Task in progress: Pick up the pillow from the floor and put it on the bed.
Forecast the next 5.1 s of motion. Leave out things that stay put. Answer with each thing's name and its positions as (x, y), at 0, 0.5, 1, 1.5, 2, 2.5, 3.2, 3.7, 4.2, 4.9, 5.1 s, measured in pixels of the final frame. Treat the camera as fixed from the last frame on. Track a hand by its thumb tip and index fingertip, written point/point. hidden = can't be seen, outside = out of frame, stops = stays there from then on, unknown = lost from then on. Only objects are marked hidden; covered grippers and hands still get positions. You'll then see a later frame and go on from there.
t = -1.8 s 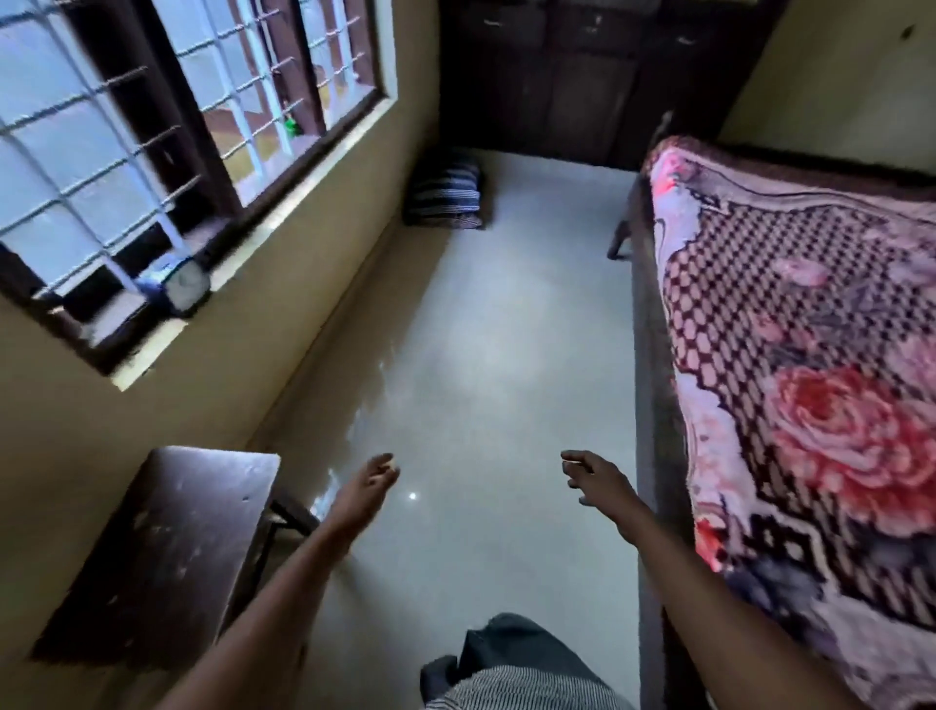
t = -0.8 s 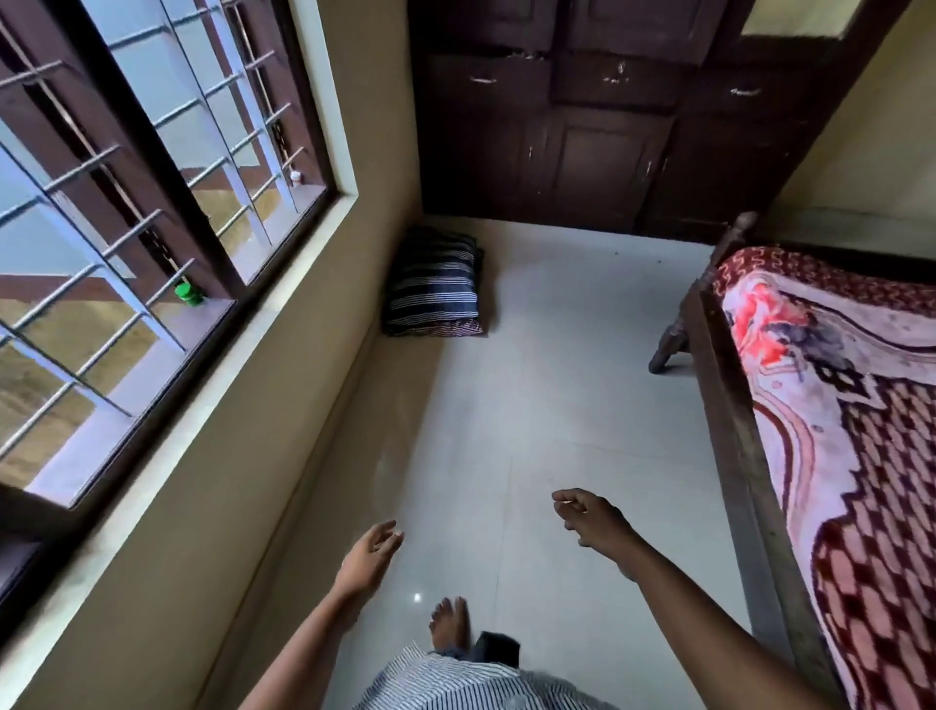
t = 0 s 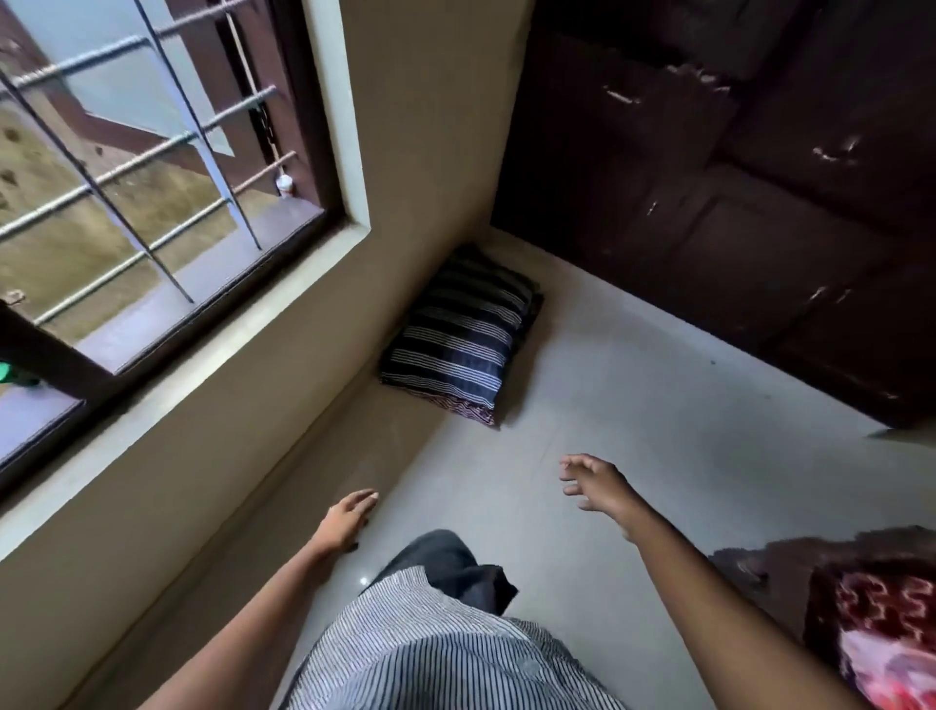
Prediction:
navy striped pillow: (461, 329) (461, 329) (461, 329) (461, 329) (484, 325) (549, 289) (577, 452) outside outside hidden hidden
left hand: (372, 497)/(375, 494) (447, 330)/(439, 338) (503, 358)/(500, 364) (512, 398)/(509, 398) (510, 378)/(507, 376) (559, 322)/(540, 326) (587, 509)/(539, 523) outside outside unknown
right hand: (568, 465)/(558, 462) (567, 282)/(558, 288) (544, 267)/(546, 278) (482, 338)/(499, 354) (500, 321)/(515, 324) (568, 277)/(555, 272) (609, 372)/(584, 379) (496, 670)/outside unknown

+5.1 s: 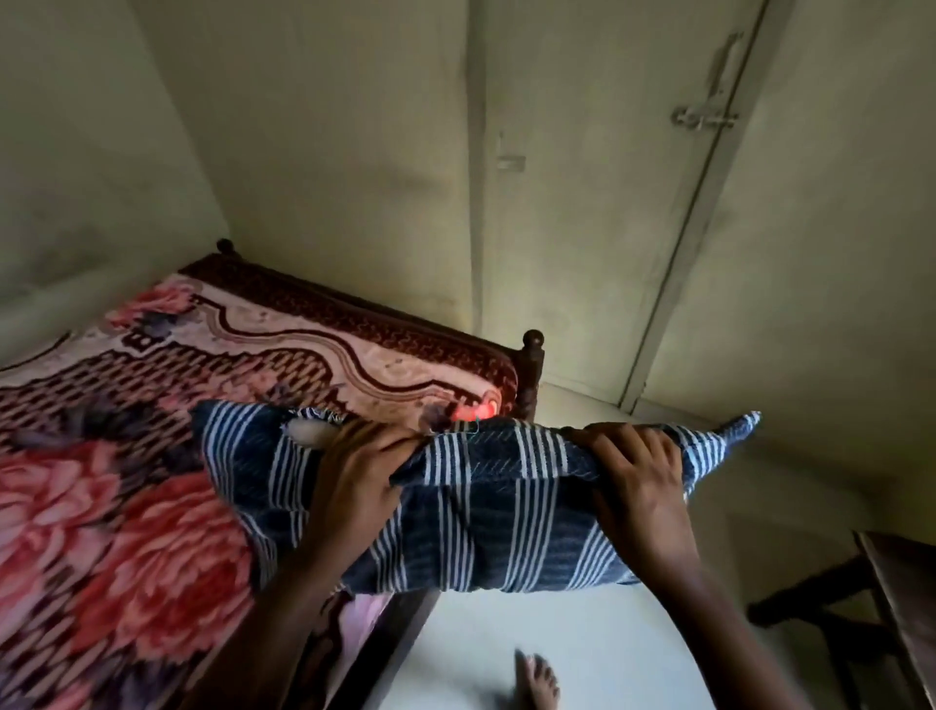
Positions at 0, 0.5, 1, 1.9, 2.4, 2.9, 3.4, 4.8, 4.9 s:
navy striped pillow: (461, 502) (439, 350) (436, 339) (422, 359) (446, 362) stops
left hand: (404, 456)/(418, 428) (400, 313)/(404, 298) (419, 289)/(410, 280) (374, 379)/(380, 404) unknown
right hand: (586, 458)/(577, 420) (515, 304)/(503, 277) (479, 315)/(482, 302) (467, 390)/(471, 406) (481, 409)/(477, 413) (412, 442)/(404, 449) outside unknown

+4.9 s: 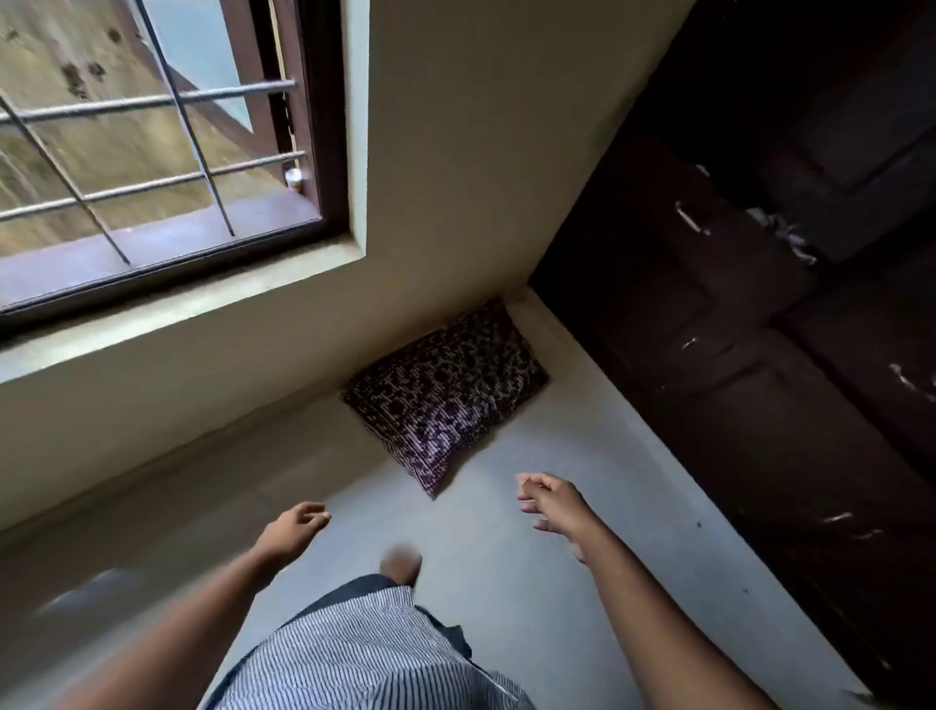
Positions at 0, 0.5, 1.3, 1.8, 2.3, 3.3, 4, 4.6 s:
maroon patterned pillow: (446, 392) (446, 392) (459, 379) (540, 424) (541, 419) outside hidden hidden
left hand: (327, 514)/(326, 511) (433, 430)/(424, 430) (462, 474)/(463, 477) (494, 427)/(491, 428) (553, 451)/(516, 385) outside unknown
right hand: (523, 483)/(516, 481) (518, 383)/(510, 391) (466, 415)/(476, 428) (537, 400)/(549, 398) (587, 377)/(583, 385) (260, 544)/(166, 621) unknown

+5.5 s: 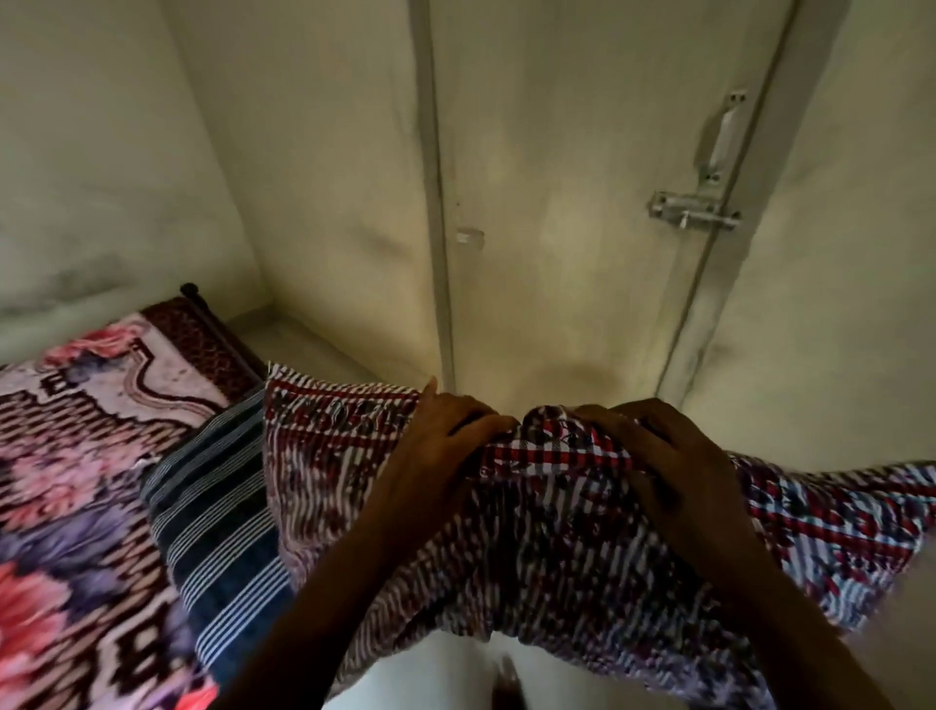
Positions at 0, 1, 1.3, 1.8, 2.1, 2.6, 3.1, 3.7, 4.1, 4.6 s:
maroon patterned pillow: (556, 542) (382, 261) (342, 255) (244, 241) (195, 238) (134, 290) (134, 349) (130, 299) (167, 317) (168, 314)
left hand: (486, 432)/(502, 397) (339, 245)/(340, 208) (314, 238)/(302, 217) (210, 240)/(200, 213) (164, 244)/(146, 224) (119, 306)/(102, 311) (227, 356)/(177, 363) (176, 319)/(146, 313) (209, 313)/(191, 324) (179, 309)/(163, 326)
right hand: (616, 435)/(584, 386) (382, 201)/(361, 183) (336, 209)/(315, 193) (229, 210)/(203, 193) (166, 204)/(141, 198) (114, 284)/(87, 288) (176, 313)/(148, 320) (142, 277)/(132, 286) (202, 293)/(191, 296) (189, 283)/(183, 292)

